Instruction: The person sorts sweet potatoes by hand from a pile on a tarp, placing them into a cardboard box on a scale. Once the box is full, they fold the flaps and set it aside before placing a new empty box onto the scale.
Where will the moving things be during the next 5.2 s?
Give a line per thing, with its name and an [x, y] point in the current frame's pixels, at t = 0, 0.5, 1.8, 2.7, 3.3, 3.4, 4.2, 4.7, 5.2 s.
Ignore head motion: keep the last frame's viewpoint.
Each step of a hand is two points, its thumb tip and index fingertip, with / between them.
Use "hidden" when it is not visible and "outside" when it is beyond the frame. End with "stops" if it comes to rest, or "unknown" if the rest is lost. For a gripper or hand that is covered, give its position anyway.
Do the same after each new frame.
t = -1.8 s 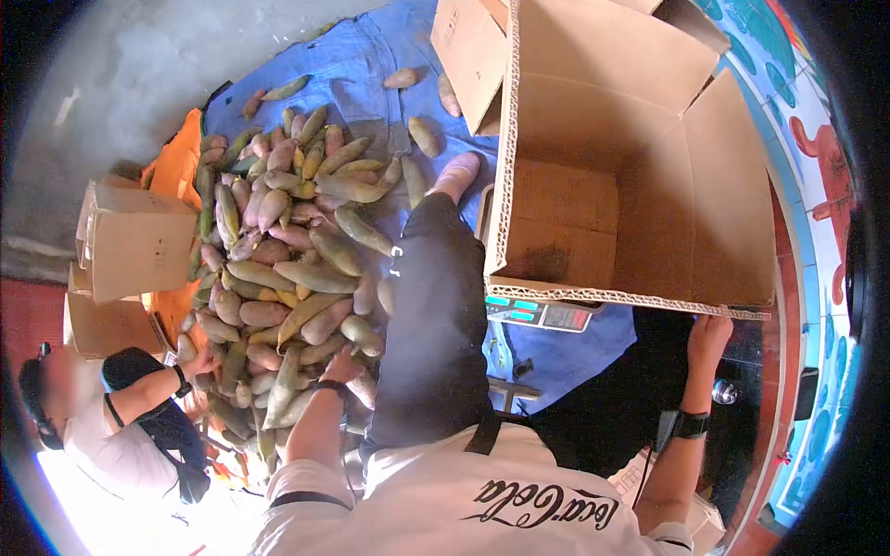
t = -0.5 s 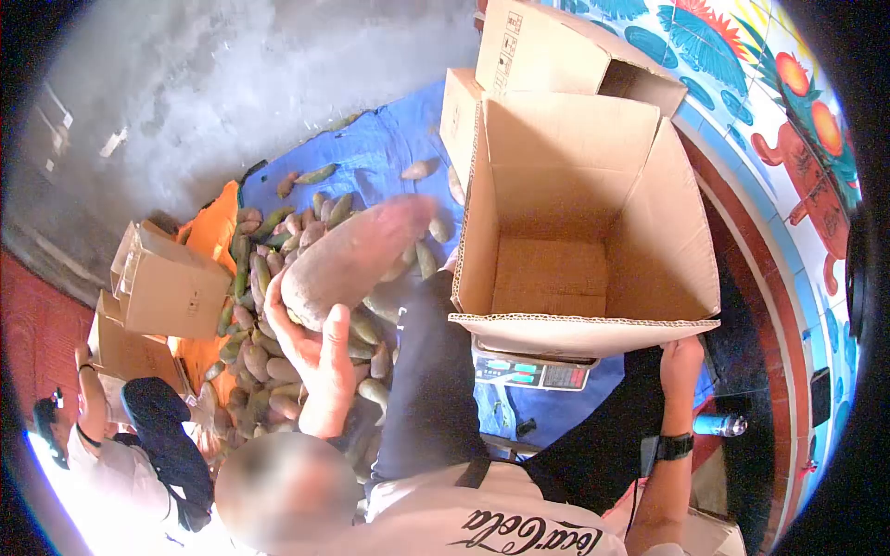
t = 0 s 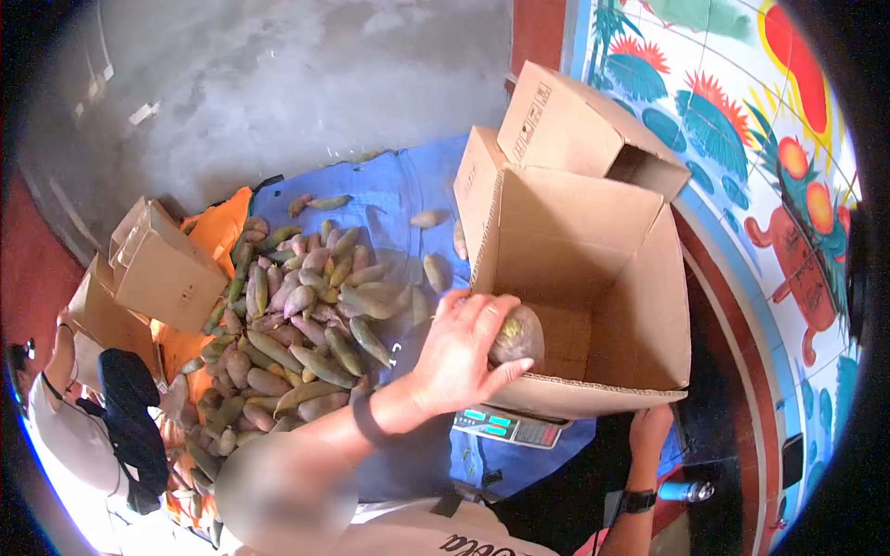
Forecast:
thick greenish-tan sweet potato: hidden hidden hidden [361, 434] [355, 318] [356, 305] [513, 345] hidden hidden
left hand: [523, 359]/[513, 301] [508, 343]/[513, 309] [366, 435]/[367, 427] [354, 415]/[342, 403] [337, 339]/[320, 322] [330, 330]/[314, 307] [511, 341]/[509, 320] [466, 346]/[458, 313] [331, 355]/[322, 347]

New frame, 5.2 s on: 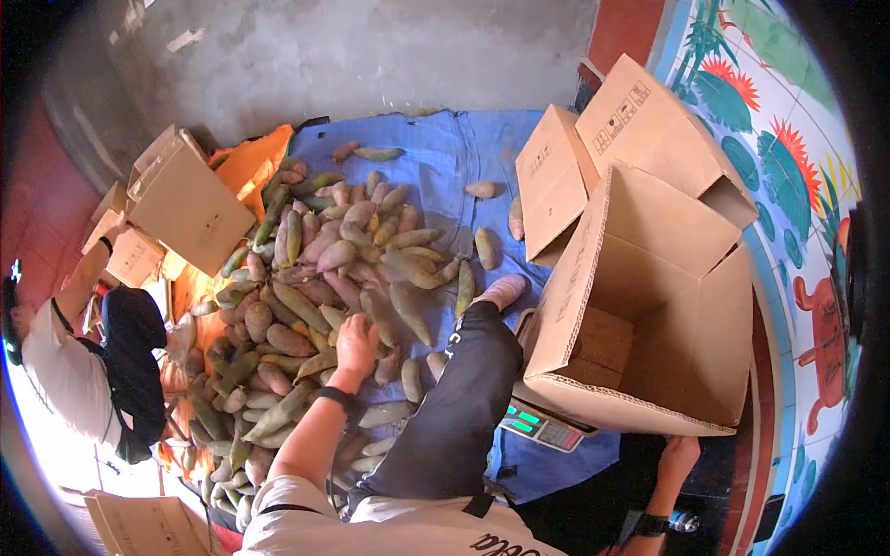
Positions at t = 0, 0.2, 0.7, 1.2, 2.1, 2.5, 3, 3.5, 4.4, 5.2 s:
long curved yellow-green sweet potato: [320, 361] [325, 360] [335, 358] [349, 364] [434, 308] [759, 396] [663, 399] hidden hidden hidden
left hand: [375, 329]/[365, 318] [345, 361]/[333, 348] [319, 386]/[303, 377] [336, 379]/[332, 383] [341, 249]/[350, 274] [446, 254]/[524, 221] [632, 371]/[633, 369] [599, 359]/[618, 352] [437, 307]/[438, 294] [347, 330]/[335, 310]

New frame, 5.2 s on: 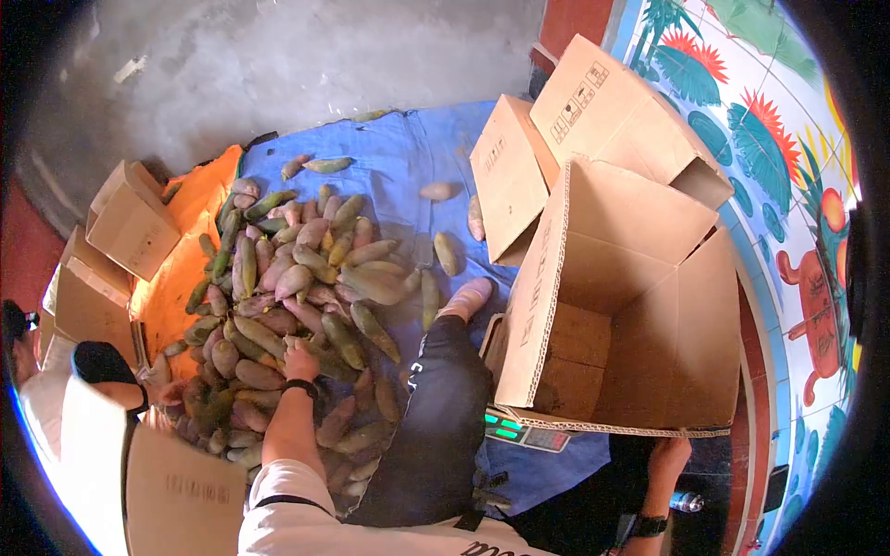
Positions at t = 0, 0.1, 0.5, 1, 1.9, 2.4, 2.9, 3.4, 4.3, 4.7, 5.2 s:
stout olive-brown sweet potato: hidden hidden hidden hidden hidden [336, 398] [418, 320] [611, 398] hidden hidden hidden
left hand: [312, 360]/[298, 340] [315, 361]/[301, 344] [346, 371]/[334, 350] [329, 375]/[327, 352] [325, 370]/[323, 354] [324, 392]/[315, 379] [403, 366]/[365, 329] [587, 421]/[605, 380] [383, 372]/[376, 352] [344, 435]/[341, 422] [336, 440]/[320, 425]

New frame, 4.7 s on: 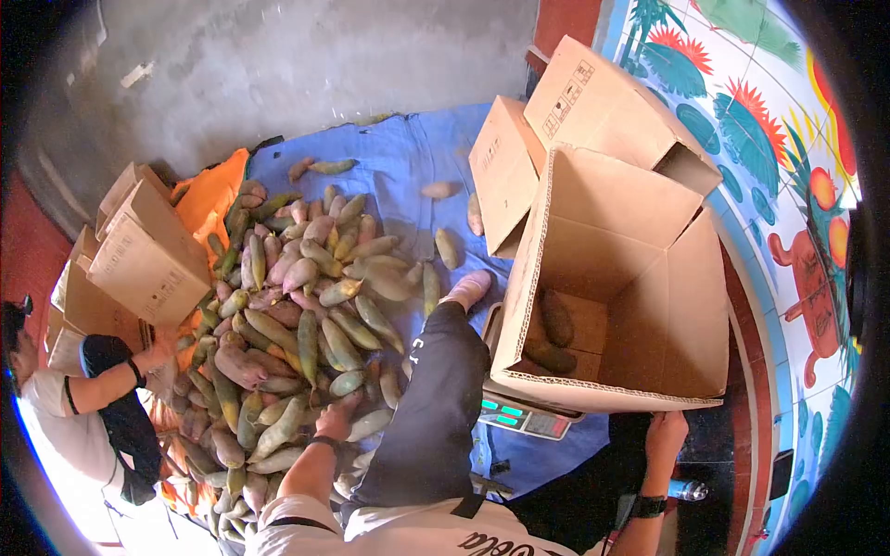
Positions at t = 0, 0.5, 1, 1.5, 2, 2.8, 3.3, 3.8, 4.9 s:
tapered pinkish-brown sweet potato: [348, 404] [345, 409] [347, 410] [355, 409] [368, 340] [542, 317] [545, 346] [545, 346] hidden
left hand: [348, 421]/[345, 409] [340, 427]/[325, 412] [341, 424]/[322, 409] [362, 431]/[349, 422] [371, 367]/[354, 360] [573, 362]/[581, 306] [531, 375]/[519, 310] [361, 387]/[356, 377] [346, 427]/[341, 417]

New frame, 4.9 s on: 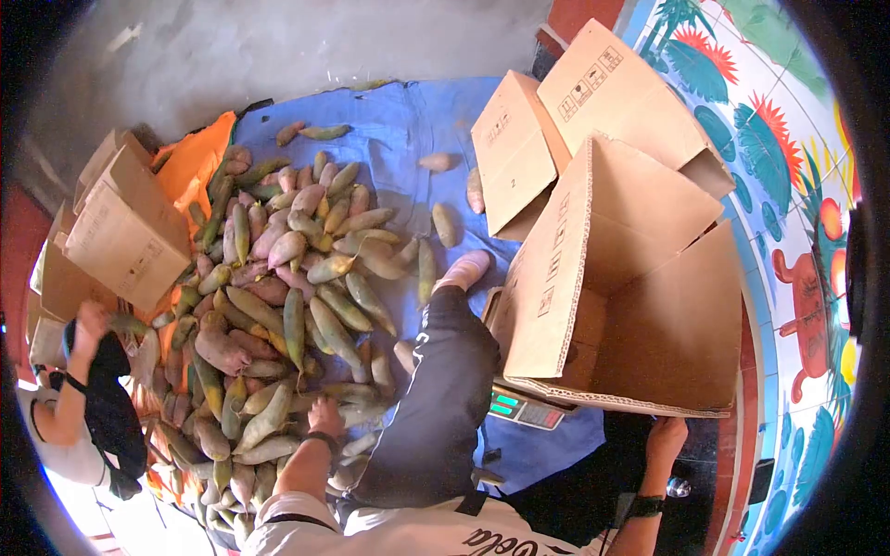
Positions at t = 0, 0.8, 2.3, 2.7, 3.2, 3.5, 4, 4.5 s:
left hand: [335, 414]/[330, 403] [295, 410]/[294, 398] [697, 500]/[713, 458] unknown

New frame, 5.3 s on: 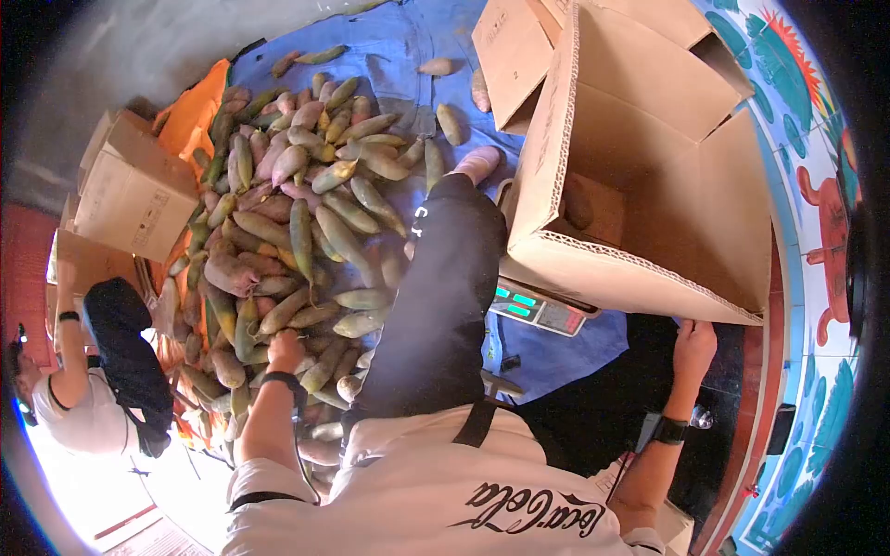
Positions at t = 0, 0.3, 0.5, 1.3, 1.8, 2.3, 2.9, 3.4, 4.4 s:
pair of greenish sweet potatoes: hidden hidden [316, 343] [288, 311] [319, 242] [378, 62] [762, 169] [652, 240] hidden
left hand: [296, 342]/[292, 335] [304, 369]/[302, 354] [310, 363]/[311, 350] [298, 343]/[282, 327] [294, 247]/[267, 233] [343, 48]/outside [783, 206]/[813, 112] [663, 224]/[686, 191] [353, 331]/[347, 316]

